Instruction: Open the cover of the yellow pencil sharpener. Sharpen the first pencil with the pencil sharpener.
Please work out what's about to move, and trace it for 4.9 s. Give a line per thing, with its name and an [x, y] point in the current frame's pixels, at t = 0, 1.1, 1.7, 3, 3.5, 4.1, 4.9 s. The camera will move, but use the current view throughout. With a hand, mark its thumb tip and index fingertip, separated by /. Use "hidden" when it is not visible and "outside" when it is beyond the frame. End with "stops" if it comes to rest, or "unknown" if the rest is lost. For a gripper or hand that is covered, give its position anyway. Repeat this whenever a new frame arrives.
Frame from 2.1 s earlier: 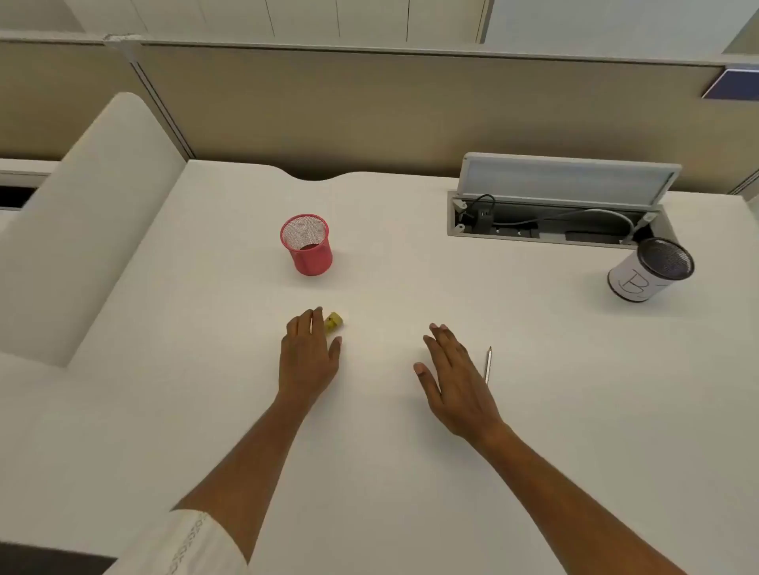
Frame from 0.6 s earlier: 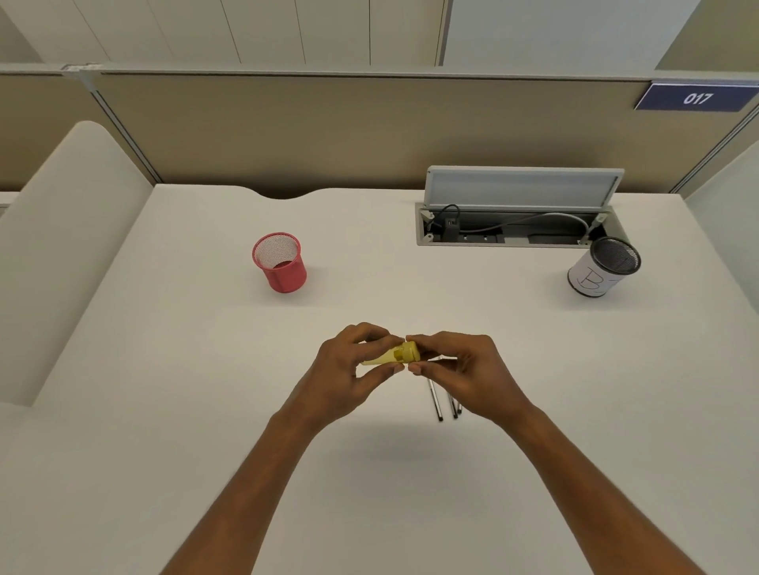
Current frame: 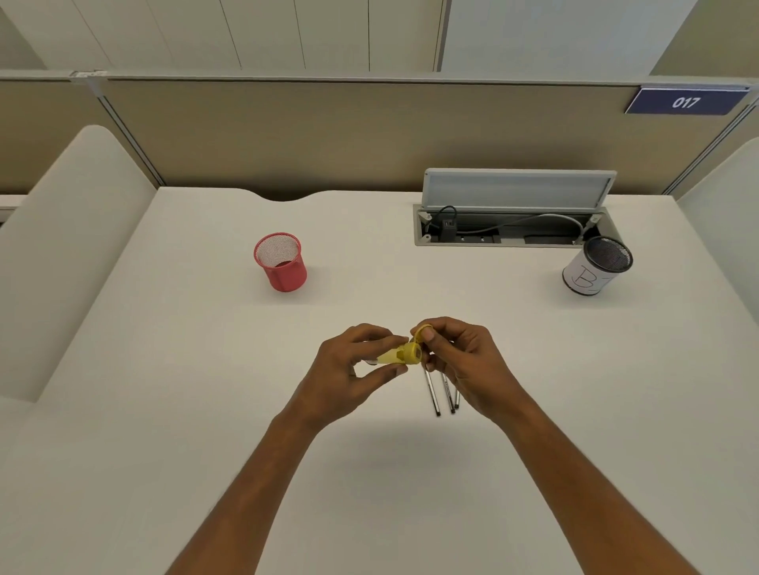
yellow pencil sharpener: [398, 353] [384, 338] [367, 340] [362, 335] [371, 341] [366, 341] [363, 343]
silver and black pencil: [432, 388] [432, 388] [428, 375] [428, 353] [427, 353] [412, 351] [402, 353]
left hand: [401, 365]/[406, 338] [367, 335]/[373, 332] [353, 336]/[359, 335] [349, 330]/[357, 333] [359, 333]/[364, 335] [353, 327]/[357, 330] [351, 329]/[357, 333]
right hand: [424, 330]/[411, 335] [422, 333]/[417, 327] [428, 377]/[434, 376] [439, 364]/[436, 369] [432, 356]/[426, 360] [432, 358]/[423, 339] [406, 362]/[406, 349]

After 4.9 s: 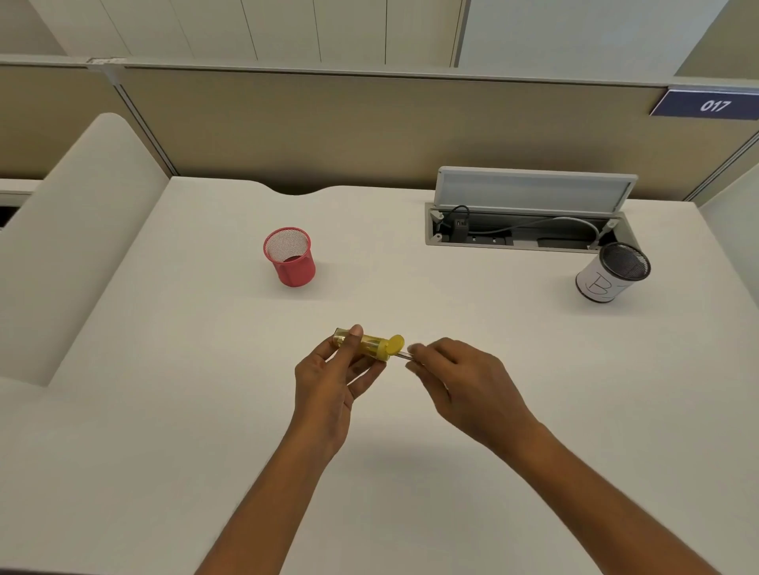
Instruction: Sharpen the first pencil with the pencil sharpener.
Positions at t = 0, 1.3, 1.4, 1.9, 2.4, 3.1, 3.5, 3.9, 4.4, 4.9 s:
yellow pencil sharpener: [370, 344] [376, 352] [377, 355] [376, 329] [377, 336] [374, 352] [380, 358] [376, 347] [369, 341] [384, 346]
silver and black pencil: [409, 357] [412, 369] [412, 371] [416, 345] [428, 356] [409, 364] [406, 372] [411, 359] [416, 355] [418, 368]
left hand: [358, 330]/[364, 334] [366, 342]/[372, 344] [368, 344]/[373, 346] [366, 320]/[373, 324] [369, 328]/[371, 327] [366, 343]/[364, 338] [370, 347]/[368, 343] [365, 337]/[365, 333] [357, 333]/[356, 325] [373, 333]/[369, 324]
right hand: [413, 366]/[413, 352] [412, 360]/[412, 389] [411, 365]/[409, 391] [423, 350]/[428, 355] [413, 360]/[417, 344] [413, 373]/[420, 365] [408, 361]/[412, 390] [420, 364]/[428, 366] [412, 363]/[423, 352] [422, 357]/[421, 387]

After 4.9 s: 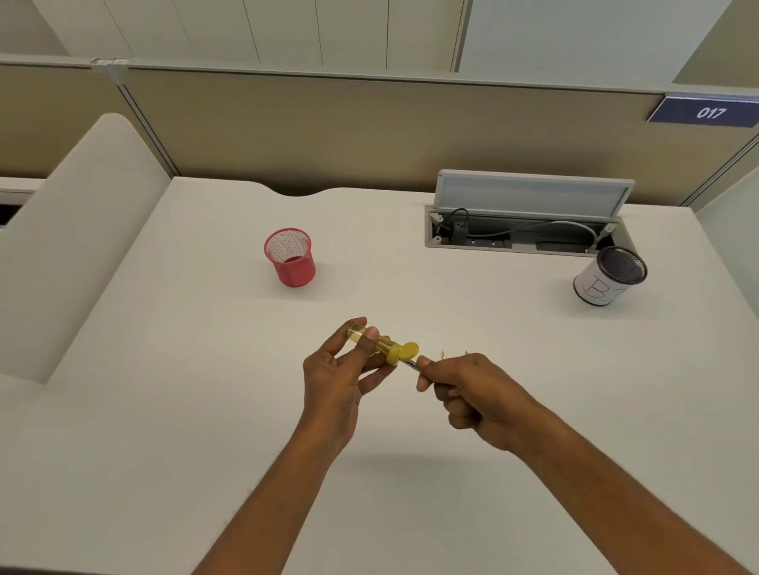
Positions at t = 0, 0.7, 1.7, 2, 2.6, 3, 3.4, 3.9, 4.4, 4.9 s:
yellow pencil sharpener: [383, 346] [381, 345] [374, 337] [372, 338] [372, 336] [372, 334] [372, 332] [369, 325] [376, 331] [374, 332]
silver and black pencil: [416, 368] [411, 362] [419, 355] [411, 354] [411, 353] [420, 355] [411, 346] [415, 341] [420, 350] [413, 347]
left hand: [372, 332]/[369, 324] [370, 334]/[364, 323] [363, 326]/[361, 318] [363, 325]/[360, 320] [362, 325]/[361, 319] [361, 322]/[358, 314] [362, 321]/[359, 316] [358, 313]/[355, 308] [365, 316]/[361, 309] [364, 320]/[362, 314]
right hand: [420, 357]/[420, 386] [415, 353]/[414, 381] [408, 365]/[416, 340] [419, 358]/[425, 364] [421, 356]/[430, 357] [411, 346]/[410, 360] [421, 346]/[421, 361] [421, 349]/[427, 338] [425, 329]/[418, 366] [421, 350]/[424, 356]

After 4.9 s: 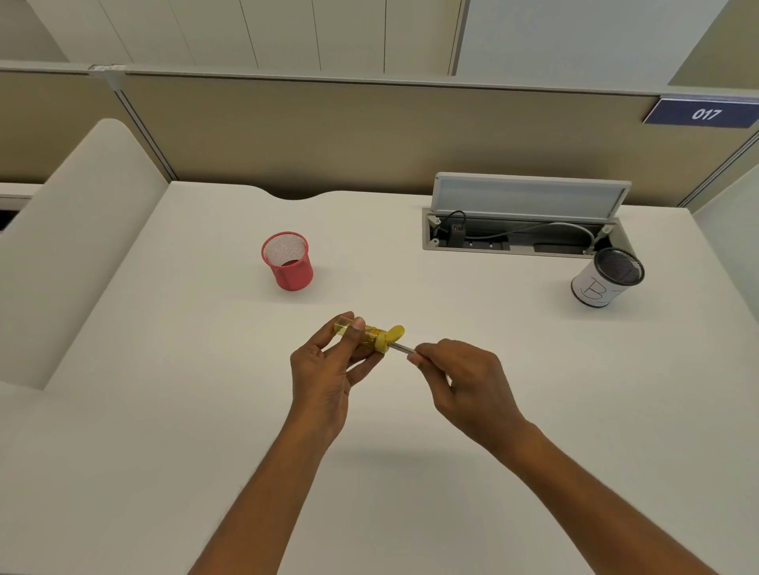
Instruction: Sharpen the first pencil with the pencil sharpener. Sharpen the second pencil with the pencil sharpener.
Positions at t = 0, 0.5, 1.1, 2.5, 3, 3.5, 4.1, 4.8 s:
yellow pencil sharpener: [370, 336] [364, 333] [366, 337] [354, 331] [356, 335] [357, 336] [360, 335] [374, 338]
silver and black pencil: [409, 351] [415, 353] [409, 355] [420, 354] [412, 369] [405, 376] [407, 376] [407, 384]
silver and black pencil: [452, 416] [452, 416] [452, 416] [452, 416] [452, 416] [452, 416] [452, 416] [448, 377]
left hand: [360, 324]/[358, 318] [354, 322]/[352, 317] [357, 324]/[350, 316] [342, 320]/[332, 319] [347, 323]/[334, 320] [347, 326]/[334, 321] [350, 323]/[337, 320] [364, 326]/[351, 323]
right hand: [417, 353]/[421, 360] [413, 362]/[419, 346] [415, 344]/[411, 371] [427, 363]/[420, 363] [420, 380]/[412, 378] [408, 381]/[408, 387] [406, 379]/[410, 390] [445, 384]/[453, 391]

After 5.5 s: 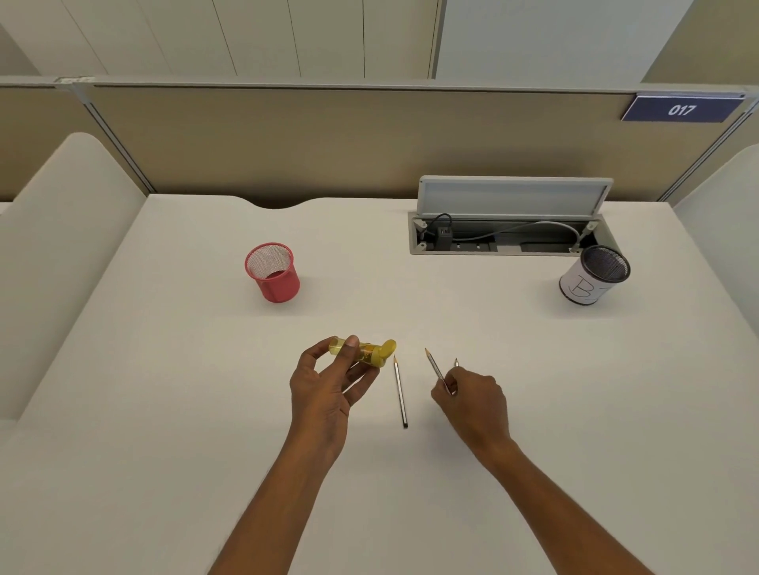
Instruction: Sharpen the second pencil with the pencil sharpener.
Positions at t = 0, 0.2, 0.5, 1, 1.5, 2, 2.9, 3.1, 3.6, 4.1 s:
silver and black pencil: [441, 377] [446, 360] [443, 364] [434, 393] [403, 393] [383, 387] [373, 391] [377, 399] [389, 389] [385, 399]
left hand: [354, 339]/[341, 336] [354, 335]/[342, 332] [351, 336]/[339, 333] [341, 338]/[329, 335] [340, 338]/[330, 335] [335, 342]/[333, 333] [340, 345]/[336, 333] [344, 351]/[340, 338] [339, 336]/[334, 325] [342, 344]/[337, 330]
right hand: [442, 382]/[449, 396] [448, 367]/[451, 376] [445, 368]/[442, 363] [432, 376]/[426, 372] [419, 366]/[410, 361] [415, 374]/[407, 352] [402, 366]/[404, 371] [401, 359]/[399, 385] [418, 361]/[422, 352] [408, 358]/[408, 390]

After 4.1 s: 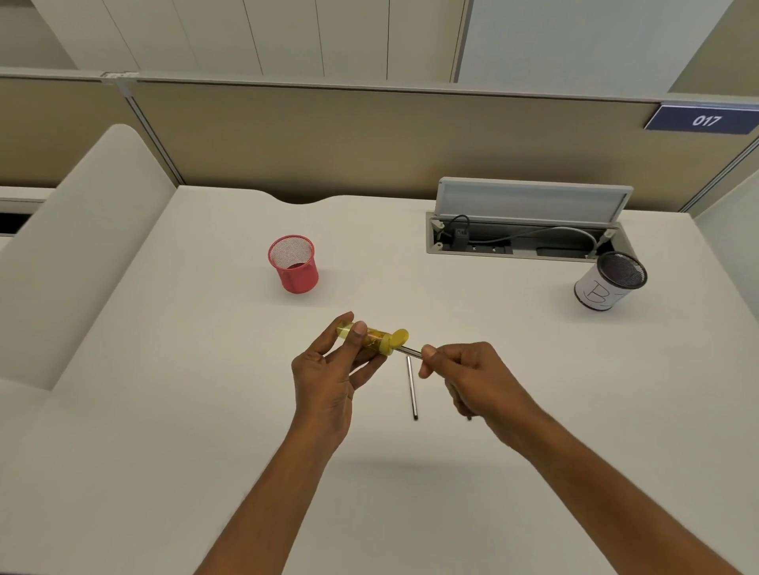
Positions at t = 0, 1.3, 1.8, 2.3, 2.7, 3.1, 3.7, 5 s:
right hand: [425, 347]/[423, 377] [415, 347]/[415, 369] [410, 358]/[420, 346] [412, 352]/[418, 382] [411, 364]/[418, 353] [413, 355]/[414, 383] [418, 356]/[421, 371] [408, 350]/[412, 381]

